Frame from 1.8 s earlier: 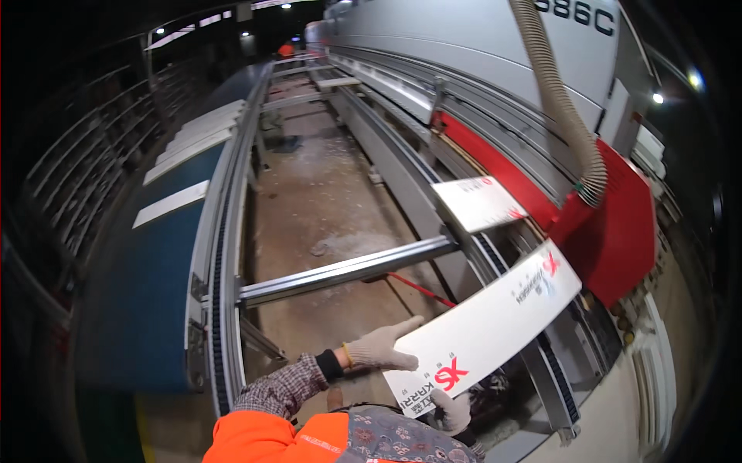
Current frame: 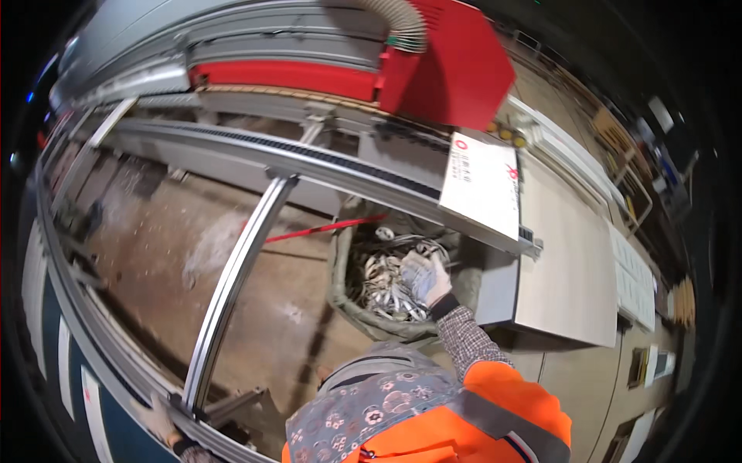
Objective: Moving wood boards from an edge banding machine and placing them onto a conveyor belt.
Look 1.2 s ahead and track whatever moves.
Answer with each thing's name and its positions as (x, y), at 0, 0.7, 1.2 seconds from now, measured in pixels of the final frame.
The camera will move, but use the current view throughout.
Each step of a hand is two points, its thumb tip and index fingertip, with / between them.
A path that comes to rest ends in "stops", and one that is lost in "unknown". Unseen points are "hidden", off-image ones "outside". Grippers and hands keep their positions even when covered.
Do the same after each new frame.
short wide white board with red logos: (482, 185) (517, 206) (497, 255)
left hand: (152, 394)/(132, 396) (360, 282)/(353, 264) (454, 281)/(455, 273)
right hand: (437, 251)/(412, 254) (504, 253)/(492, 245) (477, 326)/(468, 319)

